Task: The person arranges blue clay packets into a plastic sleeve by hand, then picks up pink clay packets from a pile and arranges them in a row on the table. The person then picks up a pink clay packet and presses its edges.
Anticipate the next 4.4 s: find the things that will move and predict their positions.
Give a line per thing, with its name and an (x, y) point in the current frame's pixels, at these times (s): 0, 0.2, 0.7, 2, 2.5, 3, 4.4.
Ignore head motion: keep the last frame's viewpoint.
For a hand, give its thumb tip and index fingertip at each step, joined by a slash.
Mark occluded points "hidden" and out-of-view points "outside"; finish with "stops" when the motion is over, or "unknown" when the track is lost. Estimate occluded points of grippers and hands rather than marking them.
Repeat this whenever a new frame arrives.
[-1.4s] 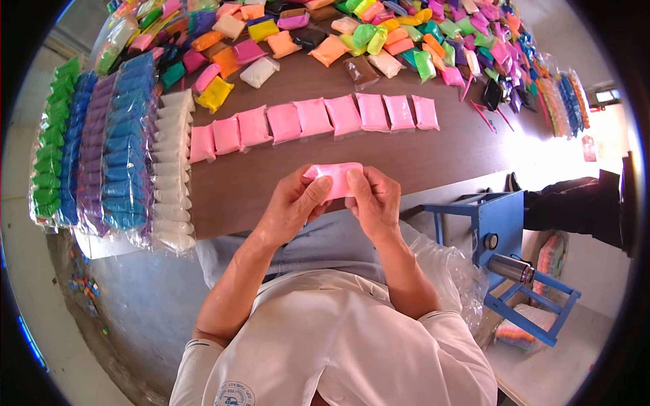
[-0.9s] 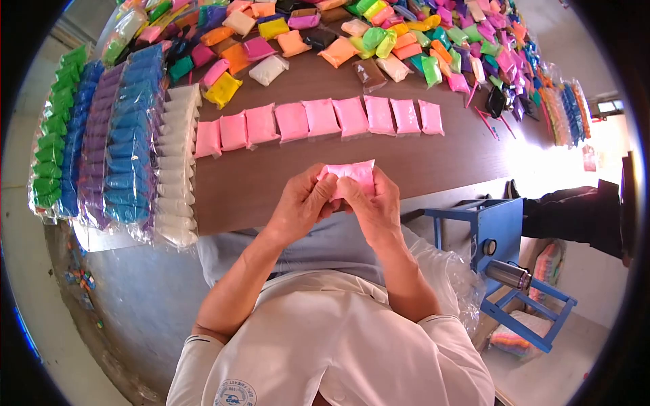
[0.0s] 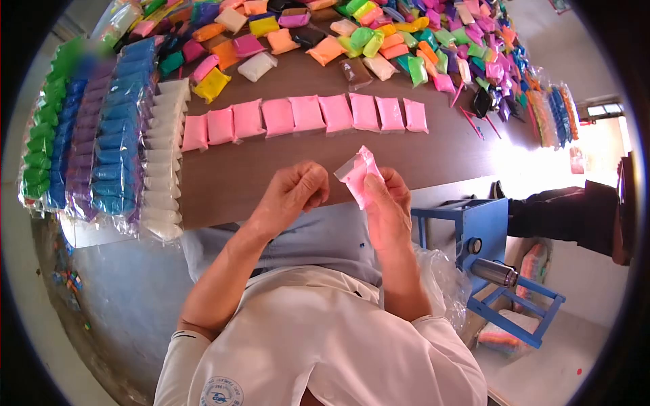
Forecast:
pink clay packet: (361, 176) (346, 173) (328, 181) (334, 194) (340, 196) (347, 184) (332, 186)
left hand: (322, 168)/(323, 192) (327, 177)/(324, 195) (328, 177)/(322, 187) (330, 192)/(331, 197) (338, 189)/(339, 194) (322, 171)/(331, 182) (325, 179)/(327, 187)
right hand: (369, 178)/(368, 173) (356, 176)/(351, 169) (332, 181)/(333, 175) (437, 179)/(431, 176) (349, 195)/(346, 192) (365, 183)/(366, 184) (374, 170)/(362, 166)

